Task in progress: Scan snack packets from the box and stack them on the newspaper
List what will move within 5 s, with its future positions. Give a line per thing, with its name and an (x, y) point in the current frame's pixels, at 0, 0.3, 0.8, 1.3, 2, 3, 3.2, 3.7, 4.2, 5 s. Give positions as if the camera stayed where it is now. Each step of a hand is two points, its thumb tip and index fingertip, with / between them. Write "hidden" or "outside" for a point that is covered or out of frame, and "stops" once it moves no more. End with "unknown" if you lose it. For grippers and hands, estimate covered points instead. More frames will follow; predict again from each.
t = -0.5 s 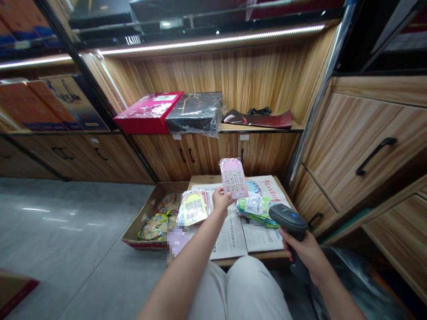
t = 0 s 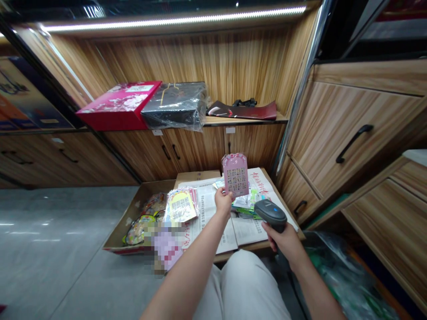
black handheld barcode scanner: (272, 217) (272, 217) (271, 215) (271, 214) (277, 215) (282, 220) (281, 220) (280, 220) (278, 223) (276, 225)
light pink snack packet: (236, 174) (237, 178) (239, 177) (243, 177) (230, 177) (220, 185) (221, 185) (226, 182) stops
left hand: (236, 192)/(229, 191) (237, 193)/(231, 191) (238, 193)/(233, 191) (242, 194)/(236, 192) (228, 183)/(223, 184) (216, 190)/(212, 188) (220, 192)/(216, 186) (225, 194)/(224, 188) (198, 205)/(189, 199) (186, 202)/(182, 200)
right hand: (260, 222)/(266, 230) (261, 220)/(267, 230) (259, 219)/(268, 232) (259, 218)/(266, 228) (263, 219)/(270, 227) (268, 224)/(276, 236) (268, 224)/(274, 236) (266, 224)/(274, 234) (264, 229)/(270, 235) (261, 230)/(268, 237)

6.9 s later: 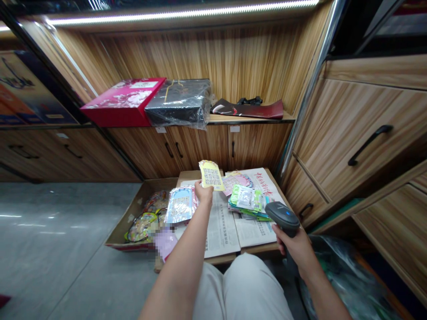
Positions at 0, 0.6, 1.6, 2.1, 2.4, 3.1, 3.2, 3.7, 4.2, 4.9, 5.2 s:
yellow snack packet: (211, 175) (222, 187) (225, 183) (236, 182) (236, 182) (236, 182) (236, 182) (236, 182) (236, 182) (236, 182) hidden
light blue snack packet: (179, 204) (179, 204) (179, 204) (179, 204) (179, 204) (214, 177) (223, 174) (239, 174) (217, 173) (217, 183) (221, 183)
left hand: (213, 188)/(204, 181) (220, 192)/(214, 188) (226, 194)/(224, 187) unknown
right hand: (269, 225)/(276, 232) (272, 225)/(277, 234) (268, 228)/(274, 236) (266, 232)/(273, 239) (264, 233)/(273, 241) (266, 229)/(273, 237) (265, 228)/(272, 237) (266, 223)/(272, 237) (265, 226)/(273, 234) stops

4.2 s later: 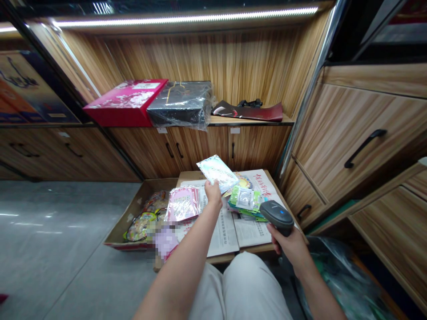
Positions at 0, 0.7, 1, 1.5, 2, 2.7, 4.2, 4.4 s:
light blue snack packet: (218, 173) (217, 184) (222, 185) (228, 185) stops
light pink snack packet: (181, 204) (181, 204) (181, 204) (181, 204) (181, 204) (181, 204) (235, 177) (237, 177)
left hand: (219, 179)/(216, 179) (209, 187)/(203, 186) unknown
right hand: (264, 225)/(272, 233) (267, 225)/(272, 232) (267, 226)/(272, 235) (266, 228)/(272, 235) (265, 230)/(271, 238) (261, 232)/(267, 239) (265, 230)/(275, 245) (265, 230)/(276, 247)

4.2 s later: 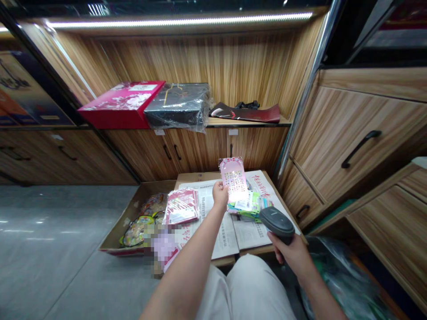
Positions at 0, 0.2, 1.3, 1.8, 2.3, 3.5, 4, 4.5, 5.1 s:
light pink snack packet: (234, 179) (236, 179) (215, 174) (222, 187) (226, 183) (216, 190) stops
dark red snack packet: (181, 206) (181, 206) (181, 206) (181, 206) (181, 206) (181, 206) (187, 205) (195, 193) (231, 180)
left hand: (228, 187)/(226, 184) (230, 187)/(227, 185) (211, 188)/(201, 180) (215, 192)/(209, 188) (228, 195)/(224, 188) (193, 214)/(179, 210) (195, 217)/(174, 206) (191, 199)/(189, 196) (226, 185)/(221, 183)
right hand: (265, 232)/(276, 246) (265, 232)/(277, 248) (270, 229)/(278, 237) (274, 229)/(278, 237) (270, 229)/(275, 237) (268, 236)/(275, 246) (268, 235)/(275, 245) (266, 233)/(271, 242) (265, 226)/(272, 239)

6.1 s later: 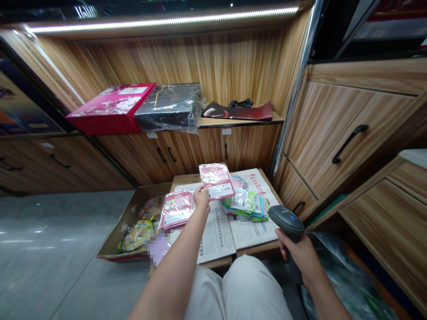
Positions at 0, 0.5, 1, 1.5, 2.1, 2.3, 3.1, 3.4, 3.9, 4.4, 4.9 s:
black handheld barcode scanner: (288, 226) (288, 226) (285, 226) (284, 229) (273, 228) (273, 228) (271, 226) (271, 222) (274, 221) (279, 222) (280, 223)
dark red snack packet: (217, 180) (229, 193) (227, 196) (226, 200) stops
dark red snack packet: (177, 209) (177, 209) (177, 209) (177, 209) (177, 209) (177, 209) (210, 178) (221, 179) (222, 176) (225, 196) (227, 194)
left hand: (210, 187)/(207, 185) (220, 192)/(215, 196) (220, 198)/(214, 198) (202, 202)/(198, 199) (185, 220)/(164, 216) (182, 220)/(159, 217) (208, 192)/(203, 187) (217, 192)/(212, 187) (217, 188)/(211, 185) (213, 197)/(211, 196) (218, 204)/(215, 196)
right hand: (272, 230)/(279, 239) (274, 228)/(279, 238) (271, 229)/(278, 240) (269, 232)/(276, 240) (258, 234)/(266, 242) (258, 234)/(266, 241) (257, 231)/(265, 239) (256, 229)/(267, 240) (258, 227)/(269, 237) (265, 227)/(271, 235) (266, 228)/(273, 238)

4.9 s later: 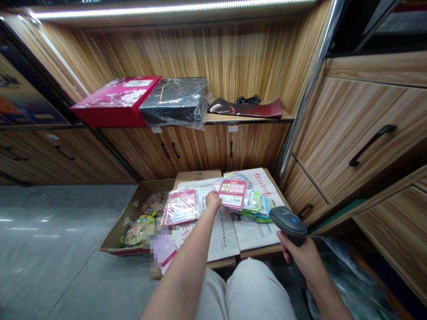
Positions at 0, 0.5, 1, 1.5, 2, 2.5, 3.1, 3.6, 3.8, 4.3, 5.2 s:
black handheld barcode scanner: (290, 227) (292, 228) (290, 227) (294, 228) (299, 232) (302, 232) (306, 233) (306, 234) (305, 234) (301, 235) (294, 238)
dark red snack packet: (232, 199) (232, 199) (232, 199) (232, 199) (244, 201) (243, 211) (252, 205) hidden hidden hidden hidden
dark red snack packet: (232, 193) (226, 184) (224, 183) (223, 185) (236, 188) (242, 198) (249, 194) (250, 198) (251, 198) (252, 215) (250, 220)
left hand: (222, 202)/(219, 194) (221, 202)/(221, 193) (222, 193)/(219, 197) (223, 195)/(217, 193) (228, 203)/(226, 193) (229, 210)/(229, 198) (239, 209)/(237, 199) (239, 209)/(234, 199) (239, 208)/(234, 199) (242, 216)/(230, 202) (193, 211)/(181, 206)
right hand: (276, 231)/(282, 241) (278, 231)/(283, 242) (276, 231)/(282, 241) (280, 232)/(285, 241) (284, 235)/(289, 244) (287, 235)/(292, 243) (291, 235)/(295, 245) (291, 236)/(296, 247) (291, 236)/(296, 247) (286, 238)/(291, 247) (276, 245)/(286, 255)

